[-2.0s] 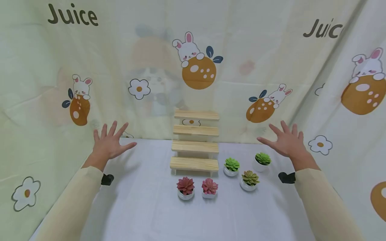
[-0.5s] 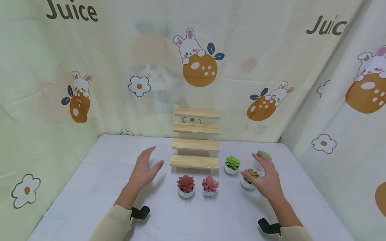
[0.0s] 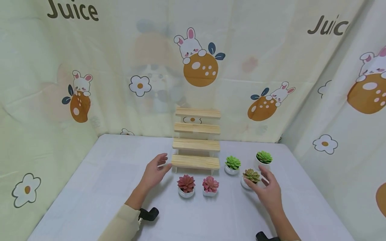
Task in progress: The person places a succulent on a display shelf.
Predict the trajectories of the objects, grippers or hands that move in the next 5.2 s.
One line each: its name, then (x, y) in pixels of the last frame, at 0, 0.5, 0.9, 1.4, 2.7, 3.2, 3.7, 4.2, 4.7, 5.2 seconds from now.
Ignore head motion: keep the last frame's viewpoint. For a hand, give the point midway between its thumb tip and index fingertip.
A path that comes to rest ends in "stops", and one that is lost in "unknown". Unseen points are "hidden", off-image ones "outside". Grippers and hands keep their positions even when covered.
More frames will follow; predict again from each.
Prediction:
olive-green succulent in round white pot: (251, 179) (251, 179) (251, 179) (251, 179) (245, 169) (229, 161) (217, 149) (207, 134) (198, 122) (192, 112)
right hand: (256, 170) (256, 174) (254, 176) (254, 177) (248, 168) (233, 160) (222, 149) (212, 135) (203, 124) (198, 115)

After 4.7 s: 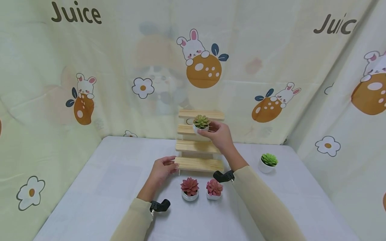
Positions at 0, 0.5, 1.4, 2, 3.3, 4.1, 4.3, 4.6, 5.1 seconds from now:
olive-green succulent in round white pot: (201, 124) (195, 114) (191, 107) stops
right hand: (206, 126) (201, 117) (197, 111) (196, 109) (222, 123) (242, 154) (243, 160) (244, 164) (241, 167)

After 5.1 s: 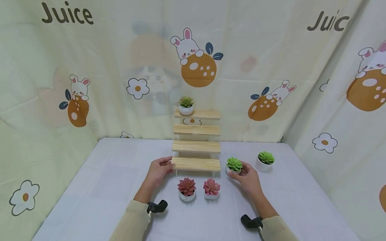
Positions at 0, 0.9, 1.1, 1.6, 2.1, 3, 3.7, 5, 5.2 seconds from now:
bright green succulent in short white pot: (234, 167) (234, 166) (234, 165) (234, 159) (232, 150) (222, 131) (213, 115) (209, 106) (209, 106)
right hand: (238, 166) (238, 166) (238, 165) (238, 158) (237, 149) (226, 131) (217, 117) (213, 109) (214, 109)

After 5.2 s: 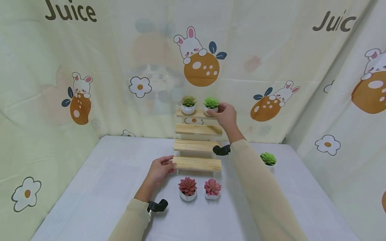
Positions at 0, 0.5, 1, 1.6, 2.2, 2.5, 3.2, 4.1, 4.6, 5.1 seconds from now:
right hand: (216, 109) (220, 110) (228, 117) (235, 138) (243, 159) (250, 167) (276, 167) (271, 160) stops

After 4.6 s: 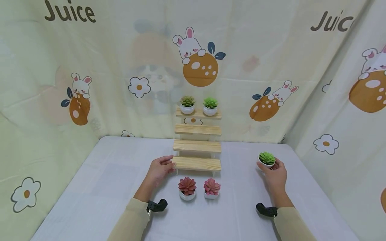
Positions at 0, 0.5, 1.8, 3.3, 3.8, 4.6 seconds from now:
green succulent in tall white pot: (267, 161) (265, 163) (240, 157) (206, 137) (197, 129) (189, 122)
right hand: (270, 159) (269, 160) (243, 154) (212, 136) (203, 128) (195, 120)

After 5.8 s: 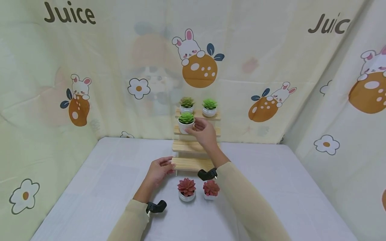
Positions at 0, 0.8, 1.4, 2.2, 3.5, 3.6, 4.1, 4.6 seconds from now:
pink succulent in square white pot: (211, 189) (211, 189) (211, 189) (211, 190) (212, 180) (212, 177) (213, 162) (214, 146)
right hand: (196, 124) (213, 160) (218, 183) (217, 187) (218, 179) (218, 175) (220, 160) (221, 146)

